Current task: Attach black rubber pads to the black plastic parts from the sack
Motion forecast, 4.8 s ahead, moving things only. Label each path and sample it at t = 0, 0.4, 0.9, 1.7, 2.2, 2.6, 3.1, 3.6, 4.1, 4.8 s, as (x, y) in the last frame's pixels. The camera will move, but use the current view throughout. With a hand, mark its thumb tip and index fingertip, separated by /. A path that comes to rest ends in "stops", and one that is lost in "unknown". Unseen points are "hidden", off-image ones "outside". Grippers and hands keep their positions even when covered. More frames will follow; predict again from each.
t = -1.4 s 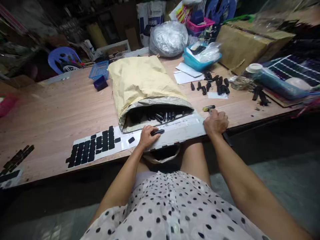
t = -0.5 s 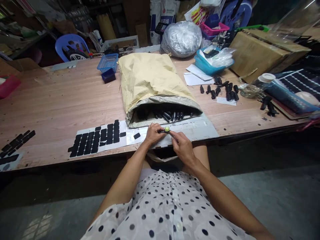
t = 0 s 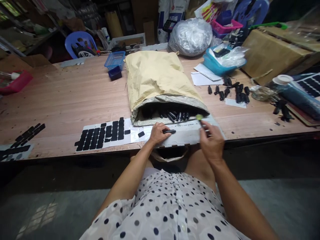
small hammer with yellow and black head: (203, 126) (226, 120) (221, 118) (219, 118) (221, 118) (221, 118) (180, 138) (181, 135) (219, 120) (221, 117)
black plastic part: (170, 131) (171, 132) (175, 160) hidden hidden hidden hidden hidden hidden hidden
black plastic part: hidden hidden hidden hidden (167, 132) (168, 133) (167, 133) (170, 134) (169, 135) (177, 159)
left hand: (170, 134)/(170, 132) (171, 133)/(171, 132) (174, 160)/(175, 158) (178, 119)/(174, 117) (165, 134)/(165, 132) (168, 134)/(168, 132) (168, 136)/(169, 133) (169, 136)/(170, 134) (168, 137)/(169, 134) (175, 159)/(176, 158)
right hand: (202, 129)/(199, 121) (225, 123)/(223, 118) (220, 121)/(220, 117) (217, 121)/(217, 116) (218, 120)/(218, 116) (221, 121)/(220, 116) (181, 141)/(176, 134) (182, 139)/(175, 132) (218, 125)/(216, 117) (220, 122)/(220, 117)

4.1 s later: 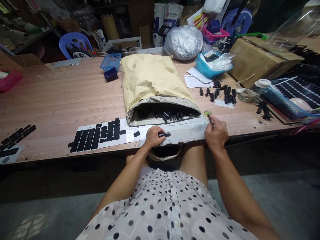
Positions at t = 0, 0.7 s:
black plastic part: (165, 135) (172, 158)
left hand: (163, 137)/(164, 134) (170, 158)/(171, 157)

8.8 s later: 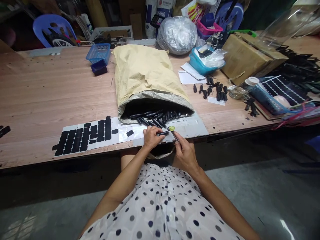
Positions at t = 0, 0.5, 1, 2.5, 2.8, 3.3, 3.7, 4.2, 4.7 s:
small hammer with yellow and black head: (174, 135) (169, 137) (206, 119) (202, 118) (205, 118) (167, 134) (166, 132) (199, 120) (200, 117)
left hand: (163, 135)/(163, 134) (163, 135)/(163, 134) (163, 135)/(163, 134) (153, 134)/(155, 132) stops
right hand: (176, 142)/(170, 132) (172, 144)/(165, 134) (207, 123)/(204, 119) (202, 122)/(202, 119) (205, 123)/(204, 118) (169, 139)/(164, 132) (169, 138)/(162, 131) (199, 126)/(196, 118) (200, 121)/(199, 115)

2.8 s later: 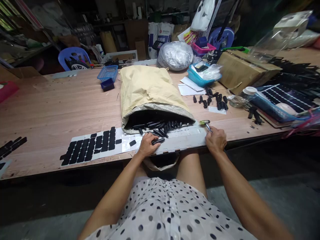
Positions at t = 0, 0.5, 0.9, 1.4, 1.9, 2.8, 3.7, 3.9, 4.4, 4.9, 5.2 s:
small hammer with yellow and black head: (208, 128) (169, 144) (168, 142) (202, 130) (203, 126) stops
right hand: (209, 133)/(207, 128) (172, 149)/(167, 141) (172, 148)/(165, 141) (202, 135)/(199, 128) (204, 131)/(202, 125) stops

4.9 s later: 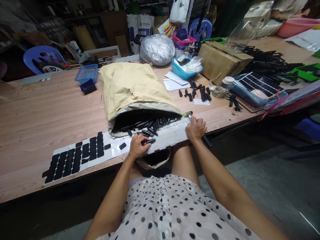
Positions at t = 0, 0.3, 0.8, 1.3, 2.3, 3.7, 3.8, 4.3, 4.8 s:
left hand: (149, 143)/(149, 142) (150, 143)/(149, 141) (151, 143)/(149, 141) (152, 148)/(151, 146) (161, 167)/(162, 161) (138, 107)/(136, 104) (142, 114)/(139, 107) (154, 139)/(153, 125) (154, 143)/(152, 127)
right hand: (190, 123)/(190, 117) (191, 123)/(191, 118) (191, 124)/(191, 118) (191, 123)/(190, 118) (191, 123)/(190, 118) (180, 108)/(177, 107) (180, 110)/(177, 107) (163, 112)/(167, 113) (152, 121)/(156, 115)

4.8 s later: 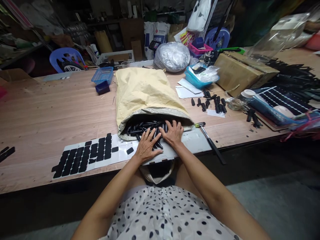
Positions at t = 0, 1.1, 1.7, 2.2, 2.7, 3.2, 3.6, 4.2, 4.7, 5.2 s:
small hammer with yellow and black head: (207, 137) (204, 130) (202, 129) (203, 129) (202, 130) (202, 129) (202, 129) (187, 140) (169, 153) (167, 150)
black plastic part: hidden hidden hidden hidden (159, 153) (162, 141) (158, 146) stops
left hand: (161, 150)/(160, 133) (143, 139)/(141, 132) (155, 147)/(158, 143) (173, 134)/(170, 134) (156, 154)/(156, 153) (158, 145)/(159, 143) (155, 148)/(156, 146) (157, 148)/(158, 145) stops
right hand: (161, 127)/(165, 121) (199, 132)/(200, 127) stops

